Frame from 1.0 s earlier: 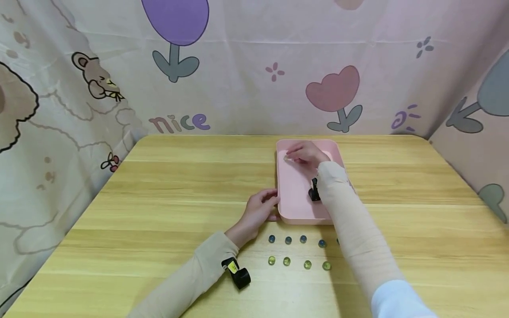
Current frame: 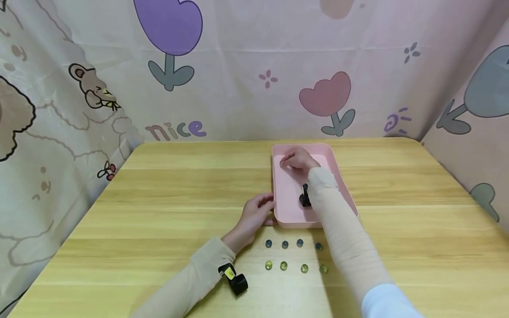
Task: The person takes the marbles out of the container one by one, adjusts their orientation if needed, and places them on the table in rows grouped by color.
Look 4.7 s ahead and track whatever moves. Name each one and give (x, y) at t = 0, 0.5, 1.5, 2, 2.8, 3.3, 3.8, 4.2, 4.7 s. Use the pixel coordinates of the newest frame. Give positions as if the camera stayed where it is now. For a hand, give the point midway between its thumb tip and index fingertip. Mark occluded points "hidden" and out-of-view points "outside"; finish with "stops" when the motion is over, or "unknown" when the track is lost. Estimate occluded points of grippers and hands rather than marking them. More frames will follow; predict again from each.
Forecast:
yellow-green glass marble: (282, 165) (281, 164) (275, 140) (284, 144) (293, 159) (306, 180) (313, 214) (315, 231) (322, 247)
right hand: (277, 164) (277, 163) (271, 140) (279, 145) (289, 161) (302, 185) (310, 219) (313, 236) (321, 252)

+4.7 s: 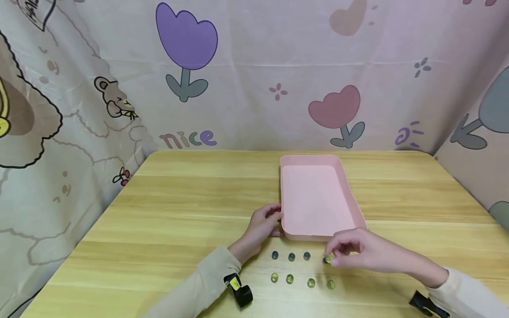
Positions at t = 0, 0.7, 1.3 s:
yellow-green glass marble: (329, 258) (352, 278) (351, 283)
right hand: (328, 263) (352, 285) (350, 290)

